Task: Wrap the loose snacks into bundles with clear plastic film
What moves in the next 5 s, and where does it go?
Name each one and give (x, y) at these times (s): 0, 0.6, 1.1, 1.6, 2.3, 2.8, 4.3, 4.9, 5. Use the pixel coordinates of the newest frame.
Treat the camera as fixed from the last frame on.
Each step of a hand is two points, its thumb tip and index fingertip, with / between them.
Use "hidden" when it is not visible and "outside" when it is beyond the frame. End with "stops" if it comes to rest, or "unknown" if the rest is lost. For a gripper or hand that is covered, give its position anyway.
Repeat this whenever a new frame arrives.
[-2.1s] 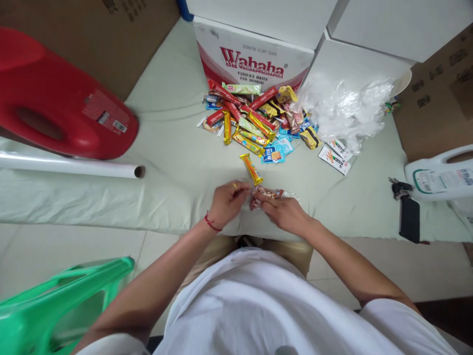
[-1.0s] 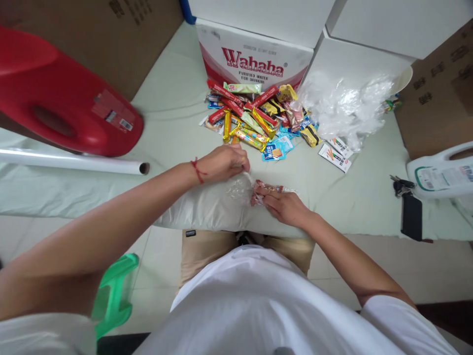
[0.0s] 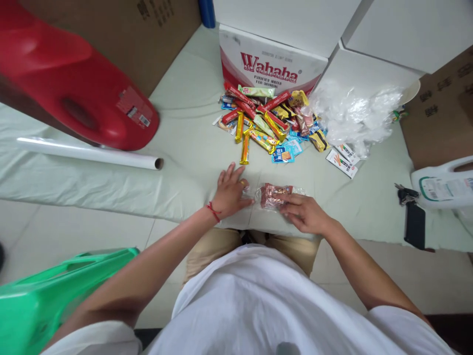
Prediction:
reddish-brown snack packet bundle: (276, 195) (274, 195) (282, 197) (282, 196) (283, 196) (283, 195) (276, 193) (269, 194) (267, 194)
clear plastic film wrapper: (269, 195) (263, 194) (293, 198) (296, 198) (291, 198) (291, 199) (278, 193) (270, 194) (267, 194)
left hand: (252, 201)/(248, 190) (256, 191)/(246, 193) (276, 195)/(284, 193) (278, 197)/(283, 193) unknown
right hand: (287, 214)/(281, 216) (278, 203)/(265, 201) (311, 183)/(304, 179) (317, 187)/(314, 187) (304, 195)/(306, 194) (303, 194)/(306, 202) (292, 199)/(285, 190) (267, 206)/(262, 189) (263, 205)/(260, 188)

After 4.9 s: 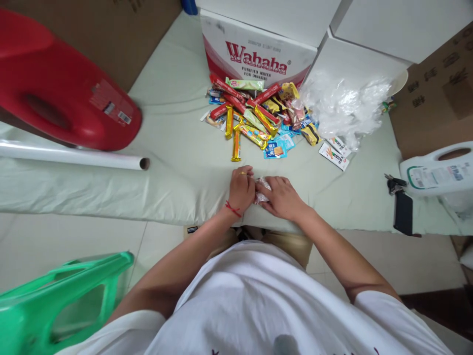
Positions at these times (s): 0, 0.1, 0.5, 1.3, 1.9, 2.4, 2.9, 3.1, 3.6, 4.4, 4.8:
reddish-brown snack packet bundle: (262, 190) (260, 190) (273, 197) (365, 175) hidden hidden hidden hidden hidden hidden hidden
clear plastic film wrapper: (262, 190) (260, 190) (273, 197) (365, 175) hidden hidden hidden hidden hidden hidden hidden
folded clear plastic film piece: hidden hidden hidden hidden hidden hidden hidden (329, 126) (328, 152) (341, 113) (334, 109)
left hand: (250, 178)/(254, 169) (249, 178)/(251, 169) (257, 184)/(258, 176) (268, 183)/(265, 183) (203, 201)/(205, 196) (198, 203)/(201, 201) (200, 204)/(204, 200) (201, 205)/(204, 200) (240, 188)/(237, 180) (284, 168)/(286, 166) (284, 170)/(289, 171)
right hand: (260, 203)/(254, 186) (256, 202)/(252, 185) (276, 183)/(259, 181) (374, 170)/(365, 171) unknown

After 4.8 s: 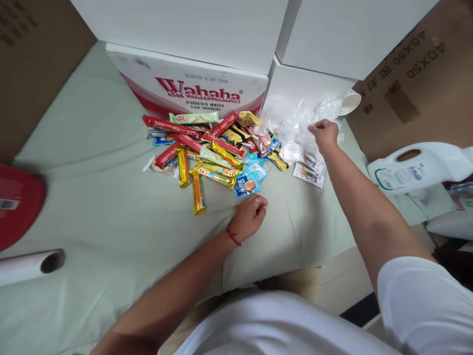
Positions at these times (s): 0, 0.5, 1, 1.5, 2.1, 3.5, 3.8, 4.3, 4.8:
clear plastic film sheet: hidden (267, 188) (302, 175) (332, 193) (268, 219) (275, 217) (274, 219) (263, 218) (254, 221)
folded clear plastic film piece: (300, 128) (262, 187) (256, 186) hidden hidden hidden hidden hidden hidden
left hand: (263, 207)/(268, 208) (270, 205)/(257, 183) (260, 194)/(256, 189) (302, 147)/(292, 142) (265, 220)/(255, 222) (262, 235)/(250, 200) (266, 227)/(266, 225) (243, 204)/(240, 209) (255, 216)/(255, 218)
right hand: (305, 123)/(315, 126) (271, 201)/(272, 203) (312, 180)/(317, 182) (341, 201)/(346, 202) (276, 213)/(277, 216) (294, 211)/(297, 213) (288, 207)/(284, 210) (279, 219)/(281, 219) (279, 217)/(282, 215)

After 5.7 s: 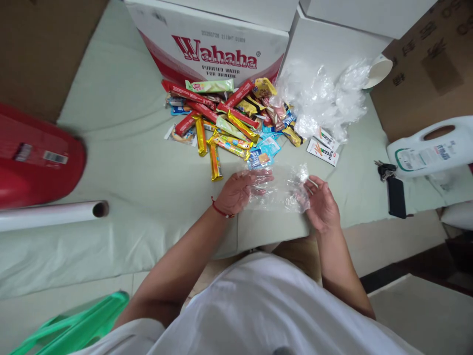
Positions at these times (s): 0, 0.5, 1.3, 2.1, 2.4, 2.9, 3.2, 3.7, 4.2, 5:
clear plastic film sheet: (277, 189) (266, 205) (272, 205) (273, 199) (268, 200) (264, 198) (260, 196) (272, 188) (284, 188) (274, 190)
left hand: (259, 178)/(264, 174) (246, 180)/(255, 175) (247, 178)/(255, 173) (251, 176)/(258, 172) (247, 172)/(255, 169) (247, 173)/(249, 172) (248, 172)/(250, 171) (246, 171)/(249, 168) (249, 167)/(241, 186) (245, 203)/(242, 203)
right hand: (324, 183)/(314, 180) (290, 196)/(276, 177) (296, 207)/(291, 190) (306, 197)/(292, 191) (295, 216)/(277, 190) (278, 217)/(269, 204) (271, 217)/(268, 215) (297, 192)/(296, 192) (326, 184)/(327, 185) (288, 184)/(284, 185)

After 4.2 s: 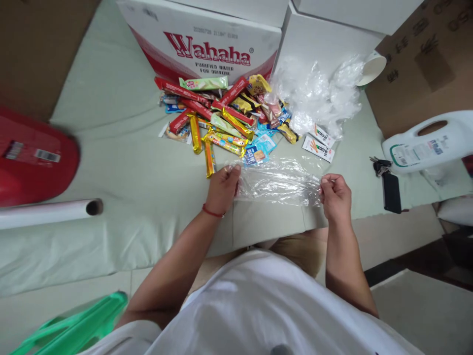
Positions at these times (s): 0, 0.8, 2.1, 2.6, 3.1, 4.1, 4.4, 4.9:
clear plastic film sheet: (279, 183) (270, 186) (283, 189) (289, 193) (289, 195) (261, 166) (248, 165) (249, 188)
left hand: (244, 163)/(237, 182) (240, 199)/(238, 199) (255, 204)/(252, 208) (267, 210)/(261, 216) (284, 219)/(269, 205) (240, 177)/(228, 163) (228, 176)/(224, 165) (225, 201)/(224, 202)
right hand: (321, 179)/(323, 181) (283, 180)/(280, 181) (265, 214)/(264, 202) (270, 217)/(268, 204) (275, 215)/(270, 208) (252, 187)/(253, 190) (242, 195)/(242, 197) (262, 200)/(264, 205)

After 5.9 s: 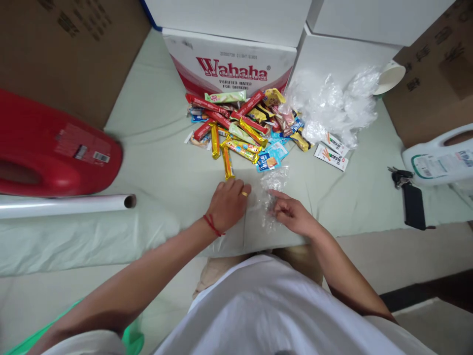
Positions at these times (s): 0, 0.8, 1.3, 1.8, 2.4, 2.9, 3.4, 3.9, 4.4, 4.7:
clear plastic film sheet: (269, 194) (268, 194) (267, 192) (276, 200) (281, 204) (286, 210) (288, 211) (285, 208) (289, 203) (286, 206)
left hand: (246, 194)/(248, 194) (257, 177)/(255, 191) (234, 192)/(235, 182) (241, 207)/(236, 187) (245, 215)/(235, 188) (262, 203)/(275, 199) (258, 195)/(256, 183) (246, 182)/(245, 178) (252, 186)/(257, 184) (246, 185)/(253, 177)
right hand: (272, 215)/(281, 220) (274, 222)/(279, 225) (309, 204)/(311, 210) (324, 195)/(320, 195) (310, 169)/(315, 171) (309, 175)/(311, 177) (314, 175)/(316, 177) (319, 174)/(319, 175) (265, 233)/(266, 216) (253, 251)/(253, 253)

